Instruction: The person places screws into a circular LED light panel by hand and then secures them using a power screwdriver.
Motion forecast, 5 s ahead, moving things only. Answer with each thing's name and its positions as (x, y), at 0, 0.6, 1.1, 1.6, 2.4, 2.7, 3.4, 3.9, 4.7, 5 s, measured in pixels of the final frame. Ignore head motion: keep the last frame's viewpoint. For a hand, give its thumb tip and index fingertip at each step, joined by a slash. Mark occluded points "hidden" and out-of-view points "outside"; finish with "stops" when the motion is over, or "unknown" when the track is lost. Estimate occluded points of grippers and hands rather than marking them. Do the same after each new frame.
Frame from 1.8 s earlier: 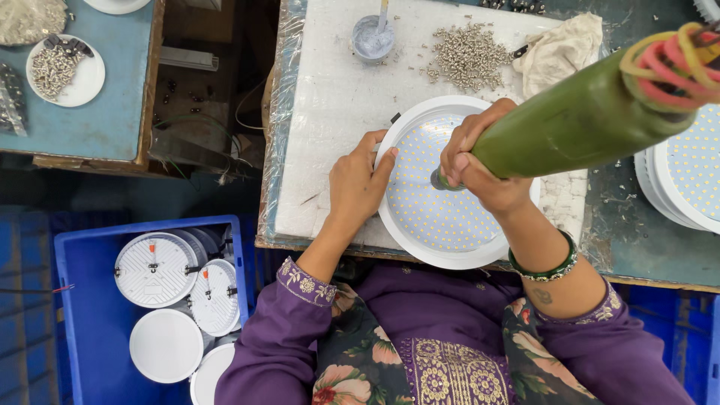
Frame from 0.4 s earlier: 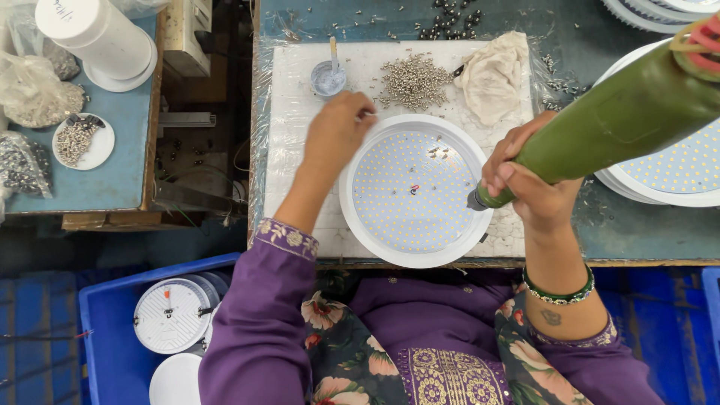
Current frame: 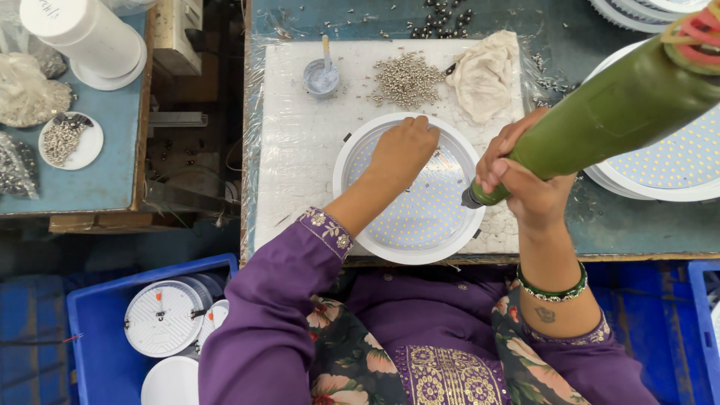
green power screwdriver: (596, 120) (580, 128) (570, 150) (564, 158) (521, 164) (516, 166) (496, 160) (500, 149) (596, 121) (619, 142)
small silver screw: hidden hidden (428, 213) (426, 213) (412, 203) (410, 204) hidden hidden hidden hidden
left hand: (422, 149)/(425, 139) (424, 171)/(420, 162) (426, 219)/(417, 186) (422, 216)/(410, 186) (404, 204)/(405, 174) (401, 204)/(404, 176) (394, 250)/(396, 198) (408, 255)/(390, 194) (399, 177)/(392, 149) (382, 96)/(381, 94)
right hand: (497, 164)/(513, 150) (476, 174)/(492, 160) (472, 183)/(487, 162) (471, 187)/(488, 167) (432, 184)/(451, 168) (430, 183)/(448, 169) (417, 183)/(433, 168) (421, 175)/(436, 162) (505, 153)/(521, 141) (522, 172)/(539, 157)

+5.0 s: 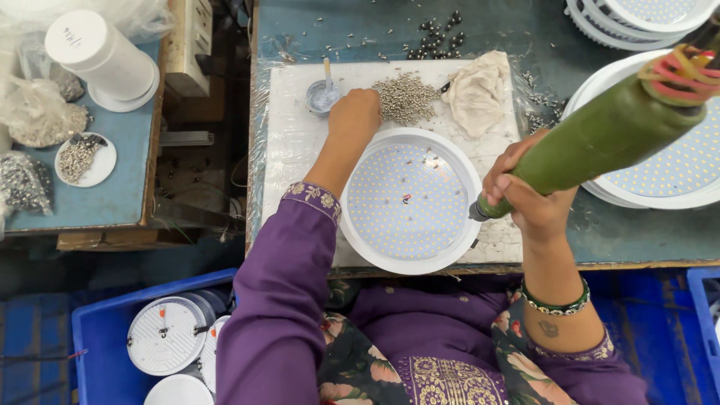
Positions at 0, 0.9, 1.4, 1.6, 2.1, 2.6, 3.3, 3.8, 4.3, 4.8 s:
green power screwdriver: (587, 144) (589, 115) (552, 77) (544, 76) (488, 62) (482, 56) (475, 56) (471, 62) (480, 59) (586, 88)
small silver screw: hidden hidden (432, 172) (428, 172) (405, 148) (398, 141) (396, 140) (397, 143) hidden hidden
left hand: (372, 111)/(371, 109) (415, 159)/(415, 154) (426, 173)/(420, 149) (421, 171)/(415, 148) (401, 152)/(400, 121) (397, 139)/(399, 116) (396, 137)/(397, 112) (385, 148)/(396, 109) (398, 145)/(400, 117) (422, 161)/(425, 158)
right hand: (501, 175)/(516, 161) (495, 155)/(513, 138) (477, 110)/(491, 99) (473, 111)/(487, 100) (421, 95)/(432, 86) (421, 89)/(431, 79) (417, 84)/(431, 77) (415, 86)/(428, 76) (423, 89)/(433, 83) (511, 120)/(525, 111)

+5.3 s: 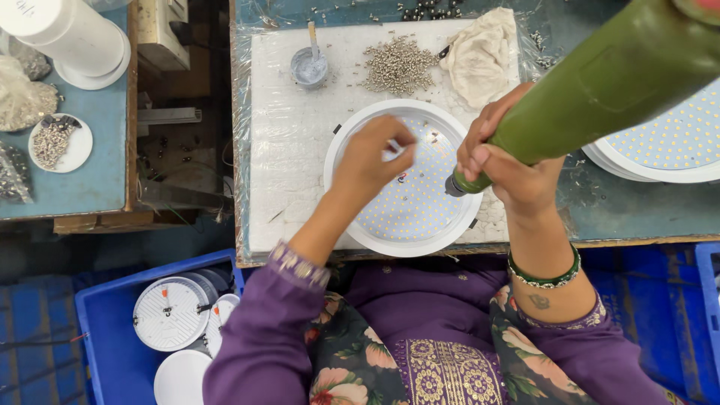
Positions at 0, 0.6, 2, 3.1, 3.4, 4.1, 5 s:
green power screwdriver: (585, 99) (524, 112) (437, 121) (400, 116) (391, 114) (500, 73) (617, 90)
small silver screw: hidden (376, 200) (348, 187) hidden hidden hidden hidden
left hand: (410, 149)/(407, 140) (373, 205)/(371, 195) (348, 190)/(338, 160) (332, 182)/(314, 162) (338, 179)/(330, 167) (340, 164)/(330, 143) (434, 142)/(442, 132)
right hand: (476, 147)/(494, 134) (429, 156)/(445, 132) (354, 157)/(371, 139) (332, 159)/(343, 143) (327, 156)/(337, 141) (442, 91)/(456, 75) (517, 137)/(526, 128)

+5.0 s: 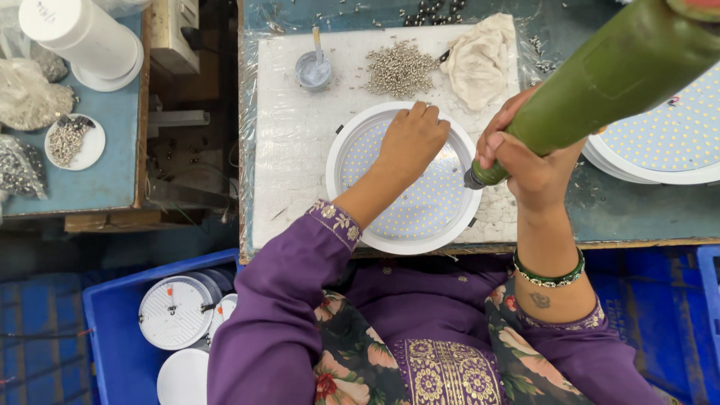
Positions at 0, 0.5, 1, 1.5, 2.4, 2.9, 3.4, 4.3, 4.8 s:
green power screwdriver: (591, 90) (573, 94) (547, 105) (545, 113) (529, 136) (507, 211) (500, 209) (462, 202) (464, 198)
small silver screw: hidden hidden (404, 180) (410, 192) (413, 210) (401, 235) (399, 233) hidden hidden
left hand: (425, 144)/(433, 134) (432, 140)/(432, 137) (402, 182)/(403, 173) (404, 197)/(406, 179) (411, 210)/(406, 180) (400, 235)/(405, 205) (399, 234)/(404, 203) (391, 258)/(388, 215) (396, 256)/(386, 212)
right hand: (497, 137)/(506, 128) (485, 143)/(492, 131) (449, 150)/(467, 135) (452, 157)/(468, 142) (438, 173)/(454, 157) (418, 223)/(436, 209) (413, 223)/(431, 208) (398, 226)/(404, 209) (397, 229)/(403, 210)

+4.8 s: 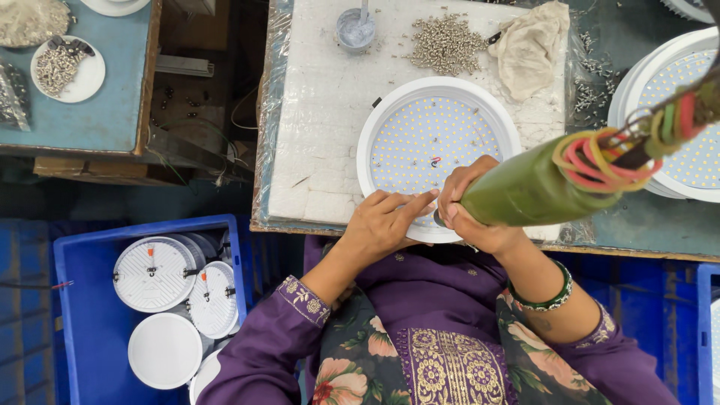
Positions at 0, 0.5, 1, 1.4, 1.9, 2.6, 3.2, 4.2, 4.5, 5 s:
green power screwdriver: (534, 186) (477, 177) (575, 151) outside outside outside outside (696, 245) (687, 246) (680, 238)
round white LED light panel: (439, 160) (438, 159) (438, 161) (466, 157) (521, 154) (525, 165) (507, 181) (516, 160) (515, 154) (512, 135)
left hand: (430, 239)/(430, 192) (429, 237)/(420, 192) (422, 239)/(433, 203) (475, 230)/(479, 221) (480, 126)/(471, 101) (463, 133)/(450, 124) (472, 129)/(448, 129) (474, 135)/(459, 136) stops
right hand: (449, 211)/(461, 191) (425, 210)/(428, 194) (474, 187)/(488, 171) outside outside outside/(709, 212) outside/(693, 203) outside/(692, 218) outside/(699, 227) (686, 248)/(678, 235)

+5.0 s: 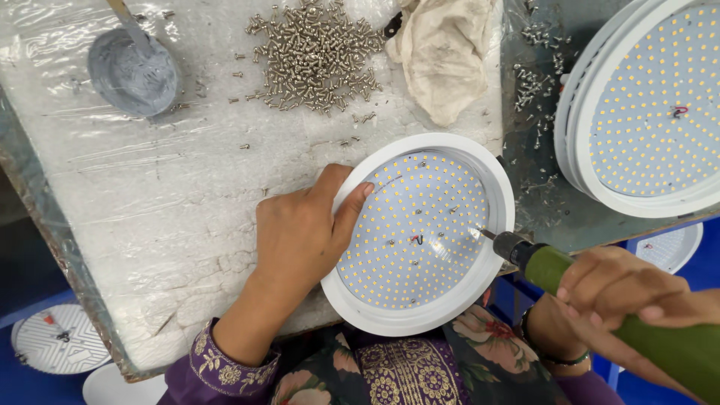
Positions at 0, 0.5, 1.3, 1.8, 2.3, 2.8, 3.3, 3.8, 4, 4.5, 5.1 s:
green power screwdriver: (630, 315) (615, 317) (582, 301) (567, 307) (633, 317) (624, 316) (601, 336) (529, 300) (525, 302) (586, 286) (590, 155)
round white LED light panel: (417, 234) (417, 226) (417, 228) (416, 230) (426, 255) (425, 250) (420, 254) (395, 229) (392, 222) (413, 247) (419, 246)
left hand: (368, 187)/(351, 183) (366, 186)/(350, 184) (370, 190)/(351, 186) (372, 193)/(354, 189) (378, 193)/(354, 182) (381, 185)/(358, 174) (378, 189)/(355, 174) (373, 183)/(352, 181) (371, 181)/(352, 183) (376, 184)/(359, 166) (381, 176)/(365, 155)
right hand: (635, 332)/(629, 311) (664, 376)/(657, 320) (588, 344)/(628, 339) (597, 354)/(606, 349) outside/(674, 319) outside/(645, 303) (663, 398)/(649, 311) (559, 348)/(584, 322) (562, 341)/(587, 326) (679, 357)/(646, 318) (710, 165)/(646, 163)

